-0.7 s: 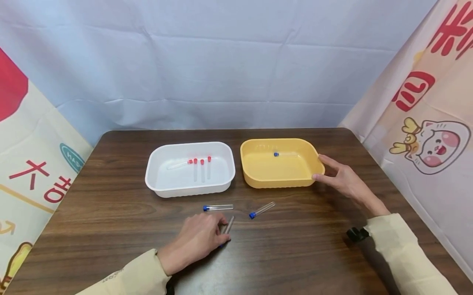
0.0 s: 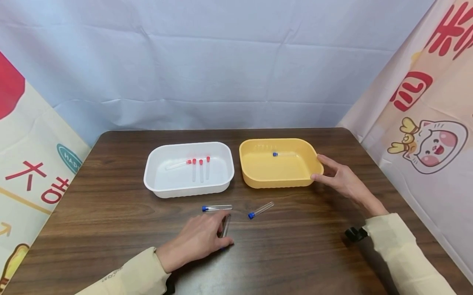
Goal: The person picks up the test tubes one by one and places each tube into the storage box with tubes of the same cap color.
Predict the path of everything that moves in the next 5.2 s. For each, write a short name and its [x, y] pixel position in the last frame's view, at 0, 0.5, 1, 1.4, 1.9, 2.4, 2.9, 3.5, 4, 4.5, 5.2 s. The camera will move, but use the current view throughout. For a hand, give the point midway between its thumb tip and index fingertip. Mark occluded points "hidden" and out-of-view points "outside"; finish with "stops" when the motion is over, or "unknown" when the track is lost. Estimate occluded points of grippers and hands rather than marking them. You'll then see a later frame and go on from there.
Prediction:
clear test tube with blue cap: [225, 229] [220, 232] [223, 231] [221, 230] [221, 230] [220, 230] [219, 230] [234, 216] [253, 182] [262, 156] [273, 153]
left hand: [237, 226] [233, 227] [231, 229] [232, 229] [232, 230] [231, 231] [228, 232] [243, 219] [261, 185] [271, 160] [282, 155]

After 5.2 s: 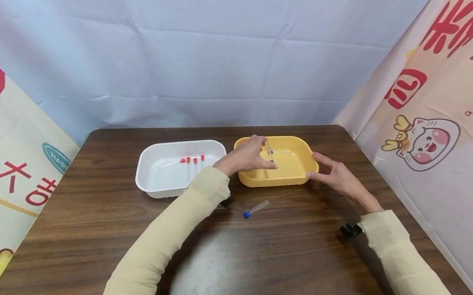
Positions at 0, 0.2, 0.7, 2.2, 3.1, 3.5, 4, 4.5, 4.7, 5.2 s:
clear test tube with blue cap: [269, 152] [270, 152] [271, 158] [271, 169] stops
left hand: [277, 154] [278, 154] [279, 157] [275, 147] [256, 158] [245, 169] [236, 189] [224, 202] [221, 203] [216, 208]

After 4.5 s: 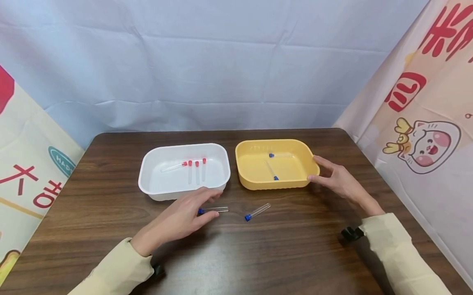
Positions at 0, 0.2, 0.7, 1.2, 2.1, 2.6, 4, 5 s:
clear test tube with blue cap: [214, 210] [214, 210] [213, 209] [213, 213] [219, 221] [223, 226] [222, 223] [230, 219]
left hand: [226, 203] [222, 205] [218, 210] [216, 215] [226, 221] [232, 222] [230, 223] [238, 222]

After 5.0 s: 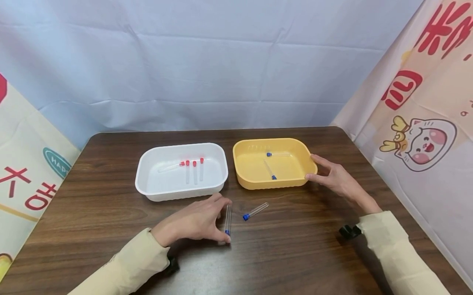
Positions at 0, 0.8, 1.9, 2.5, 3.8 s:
clear test tube with blue cap: [228, 220] [252, 185] [260, 156] [261, 158] [260, 165]
left hand: [236, 222] [261, 187] [267, 156] [269, 156] [272, 154]

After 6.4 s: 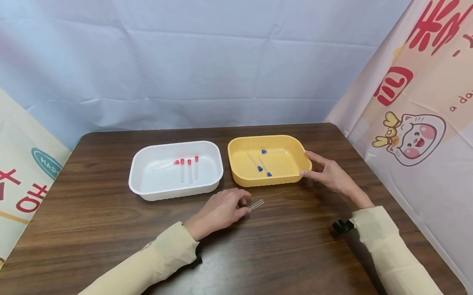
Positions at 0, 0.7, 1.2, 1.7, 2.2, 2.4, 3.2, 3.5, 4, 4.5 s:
clear test tube with blue cap: [252, 207] [253, 207] [254, 212] [256, 216] stops
left hand: [255, 202] [256, 207] [260, 214] [261, 219] [261, 209] [264, 208] [265, 215] [263, 218] stops

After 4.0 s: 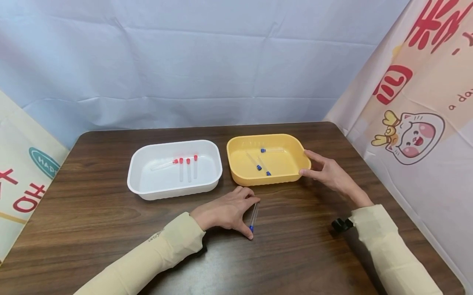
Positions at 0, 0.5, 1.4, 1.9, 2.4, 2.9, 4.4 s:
clear test tube with blue cap: [254, 217] [253, 218] [261, 188] [257, 159] [250, 151] [251, 153] [242, 170]
left hand: [262, 217] [261, 219] [270, 189] [264, 160] [258, 152] [258, 154] [247, 148]

